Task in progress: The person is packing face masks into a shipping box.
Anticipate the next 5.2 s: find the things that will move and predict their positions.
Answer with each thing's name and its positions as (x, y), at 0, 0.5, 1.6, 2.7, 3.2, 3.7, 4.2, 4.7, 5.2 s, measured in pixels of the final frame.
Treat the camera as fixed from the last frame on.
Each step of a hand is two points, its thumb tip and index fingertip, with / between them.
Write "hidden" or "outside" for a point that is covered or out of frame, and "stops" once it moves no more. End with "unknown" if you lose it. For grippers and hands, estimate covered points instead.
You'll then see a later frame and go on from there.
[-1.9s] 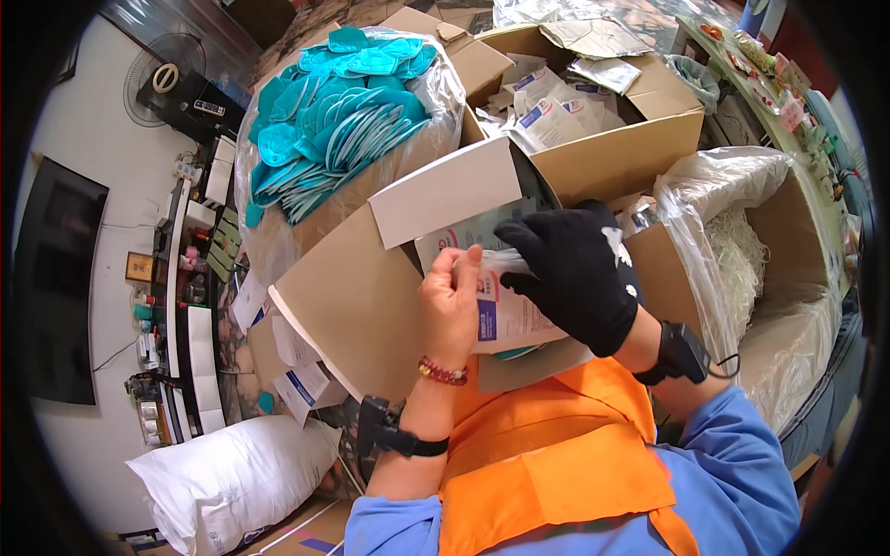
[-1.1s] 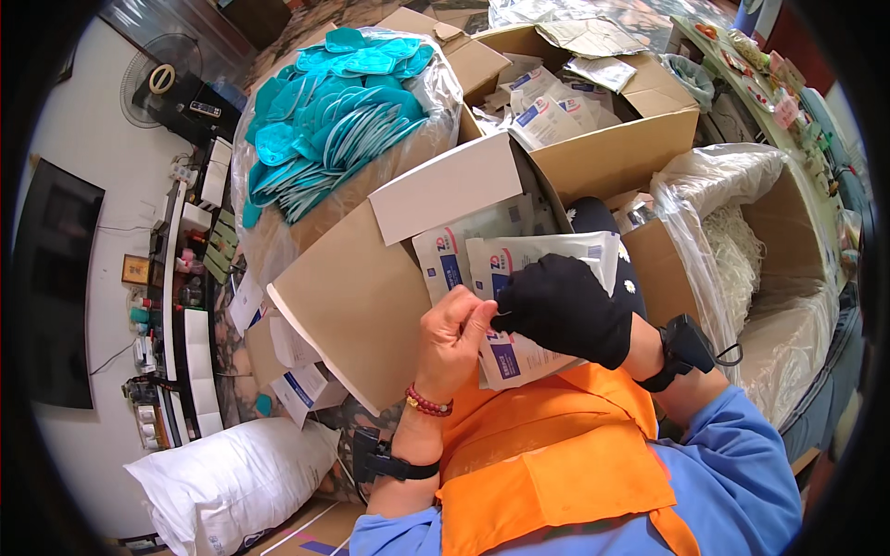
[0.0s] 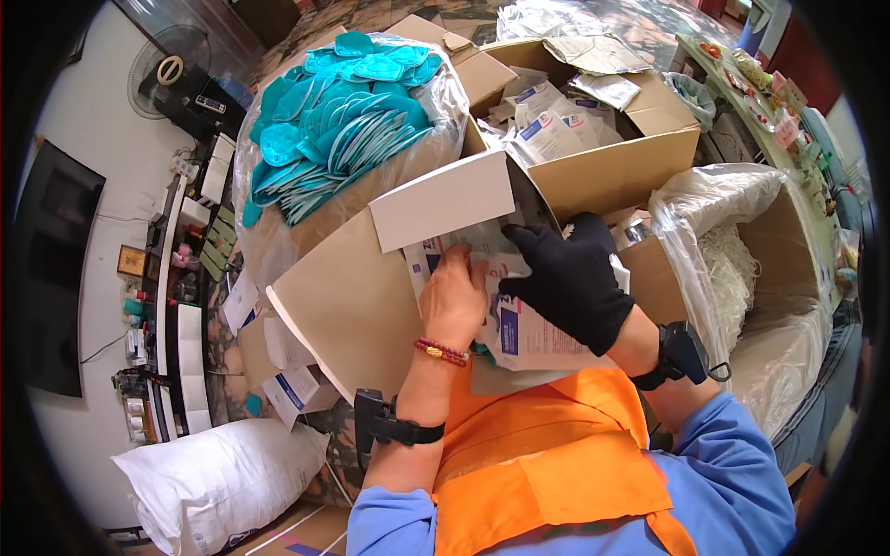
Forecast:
bunch of white printed mask pouches: (542, 322) (535, 326) (547, 324) (543, 325) (547, 314) (523, 262) (534, 246) (504, 287) (628, 154)
left hand: (479, 262)/(466, 251) (496, 267)/(493, 277) (508, 275)/(512, 282) (499, 309)/(481, 289) (536, 308)/(533, 294) (488, 277)/(486, 257) (474, 281)/(478, 252) (450, 264)/(494, 241) (479, 292)/(465, 278)
right hand: (516, 284)/(514, 236) (514, 291)/(516, 287) (545, 278)/(545, 267) (532, 259)/(529, 255) (507, 248)/(534, 249) (569, 247)/(575, 229) (584, 216)/(583, 215) (558, 254)/(562, 242) (700, 156)/(694, 135)

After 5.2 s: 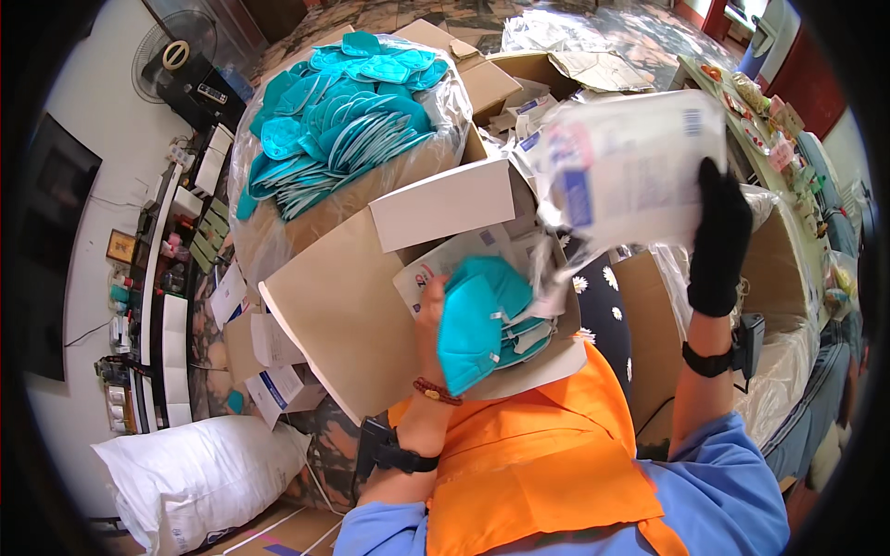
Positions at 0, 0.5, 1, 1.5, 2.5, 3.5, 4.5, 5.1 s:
bunch of white printed mask pouches: (629, 170) (600, 112) (591, 140) stops
single white printed mask pouch: (442, 268) (455, 276) (480, 272) (469, 293) (550, 332) (609, 215) hidden hidden
bunch of teal face masks: hidden hidden hidden hidden (517, 316) (408, 232) (412, 296) (401, 299)
bunch of white elastic straps: hidden hidden hidden hidden hidden (501, 259) (442, 344) (434, 337)
left hand: (472, 299)/(459, 284) (434, 289)/(422, 262) (470, 290)/(473, 274) (447, 267)/(443, 285) (514, 313)/(510, 305) (366, 267)/(362, 261) (390, 311)/(361, 287) (385, 316)/(374, 311)
right hand: (698, 175)/(693, 155) (625, 121)/(618, 124) (485, 305)/(471, 257) (478, 314)/(501, 299) (534, 277)/(534, 271) (647, 234)/(641, 239) (554, 334)/(548, 320) (543, 390)/(540, 376)

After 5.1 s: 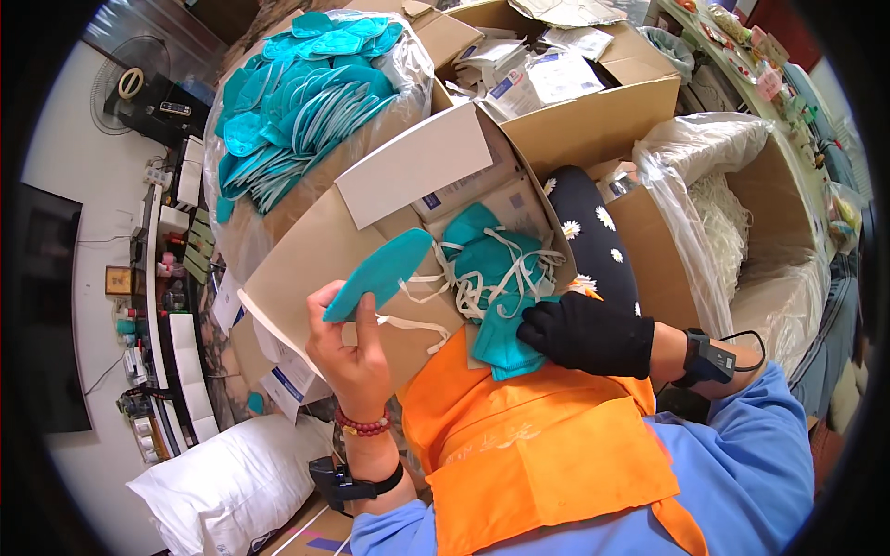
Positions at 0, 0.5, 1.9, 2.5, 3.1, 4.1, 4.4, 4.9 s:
bunch of teal face masks: (378, 274) (476, 257) (613, 178) (560, 344) (601, 219) (667, 184) (642, 193) (639, 198)
bunch of white elastic straps: (420, 309) (448, 336) (536, 236) (510, 285) (592, 288) (652, 266) (632, 267) (624, 271)
left hand: (365, 295)/(352, 292) (415, 245)/(423, 231) (456, 280)/(455, 280) (489, 276)/(485, 270) (545, 324)/(535, 339) (530, 250)/(545, 258) (588, 249)/(596, 251) (593, 253)/(599, 245)
right hand: (548, 346)/(544, 332) (525, 271)/(527, 246) (621, 180)/(601, 167) (564, 375)/(528, 337) (573, 228)/(550, 206) (650, 159)/(627, 134) (625, 176)/(600, 155) (614, 172)/(590, 154)

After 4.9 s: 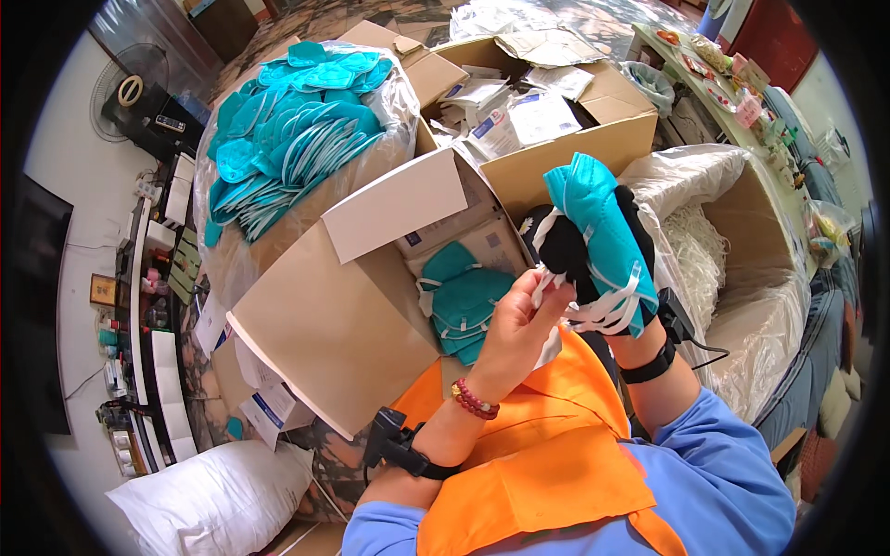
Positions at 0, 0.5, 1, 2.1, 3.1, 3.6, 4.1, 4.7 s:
bunch of teal face masks: (606, 236) (607, 233) (590, 250) (624, 190) (590, 388) (554, 373) (646, 282) (623, 231)
bunch of white elastic straps: (591, 306) (592, 302) (581, 315) (589, 272) (520, 343) (521, 285) (586, 363) (569, 337)
left hand: (562, 289)/(568, 281) (543, 286)/(568, 293) (538, 296)/(554, 308) (493, 285)/(504, 297) (511, 314)/(513, 310) (541, 375)/(552, 353) (546, 439)/(521, 452) (519, 437)/(498, 449)
right hand: (582, 213)/(560, 196) (577, 215)/(555, 198) (570, 219)/(550, 202) (628, 150)/(608, 132) (564, 411)/(529, 380) (545, 376)/(526, 336) (620, 235)/(610, 266) (600, 181)/(602, 210)

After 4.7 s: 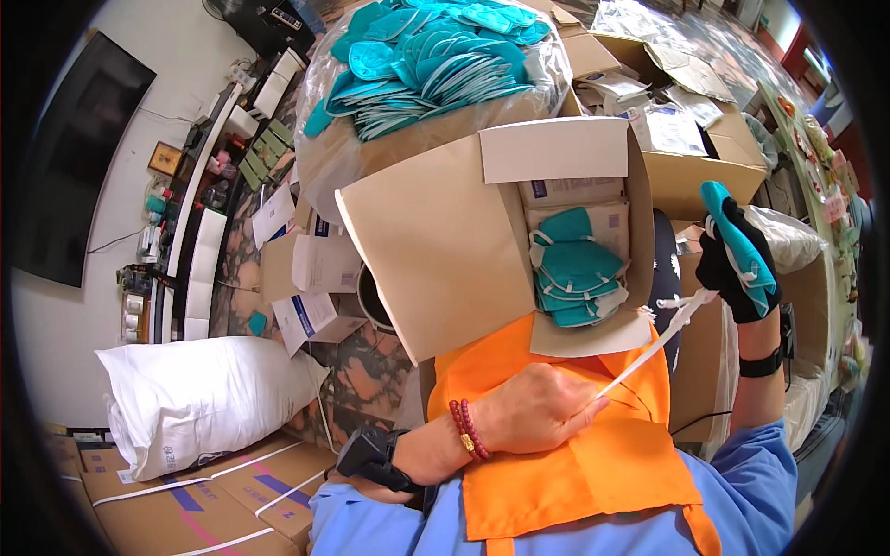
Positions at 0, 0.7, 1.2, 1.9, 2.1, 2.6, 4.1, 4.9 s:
bunch of teal face masks: (740, 250) (804, 210) (730, 251) (707, 266) (695, 273) (641, 295) (666, 303) (708, 305)
bunch of white elastic straps: (670, 327) (751, 208) (690, 232) (678, 236) (666, 241) (601, 222) (616, 309) (637, 333)
left hand: (599, 408)/(571, 415) (533, 346)/(518, 362) (337, 276)/(344, 275) (451, 232)/(469, 236) (653, 315)/(650, 293) (621, 267)/(620, 248) (662, 348)/(654, 345) (670, 279)/(665, 267)
right hand: (725, 204)/(719, 230) (788, 190)/(786, 182) (750, 234)/(727, 196) (750, 257)/(687, 201) (737, 269)/(677, 216) (671, 278)/(694, 228) (661, 252)/(659, 247) (711, 225)/(686, 235)

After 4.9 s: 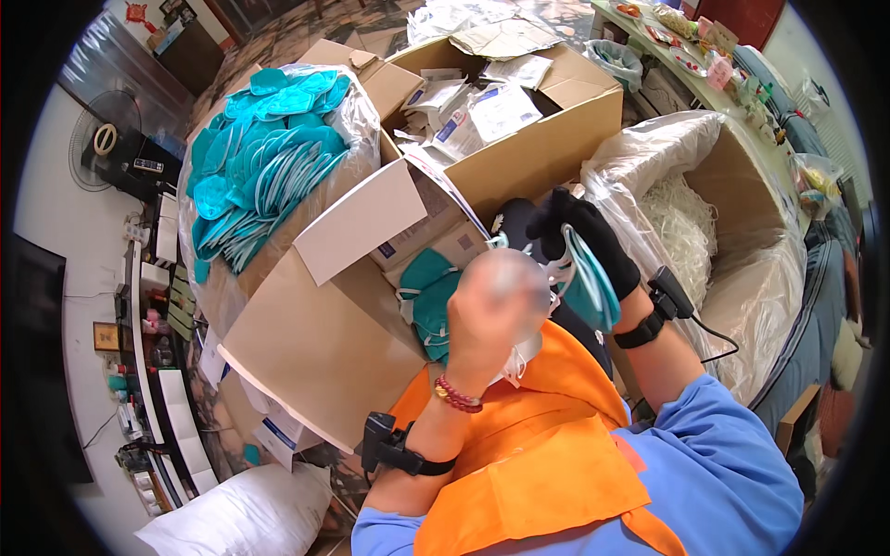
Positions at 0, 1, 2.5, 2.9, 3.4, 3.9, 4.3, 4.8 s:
bunch of teal face masks: (590, 281) (598, 297) (566, 318) (581, 238) (489, 299) (443, 263) (322, 229) (237, 172)
bunch of white elastic straps: (520, 347) (535, 295) (540, 338) (512, 345) (476, 370) (559, 279) (605, 220) hidden
left hand: (532, 280)/(522, 269) (559, 316)/(540, 316) (552, 351)/(544, 350) (525, 368)/(528, 360) (477, 314)/(483, 310) (423, 301)/(423, 273) (301, 230)/(309, 224) (230, 190)/(221, 196)
right hand: (556, 198)/(534, 223) (576, 270)/(541, 254) (525, 268)/(543, 270) (579, 176)/(575, 185) (472, 253)/(479, 205) (458, 340)/(437, 307) (625, 248)/(613, 247) (699, 262)/(715, 238)

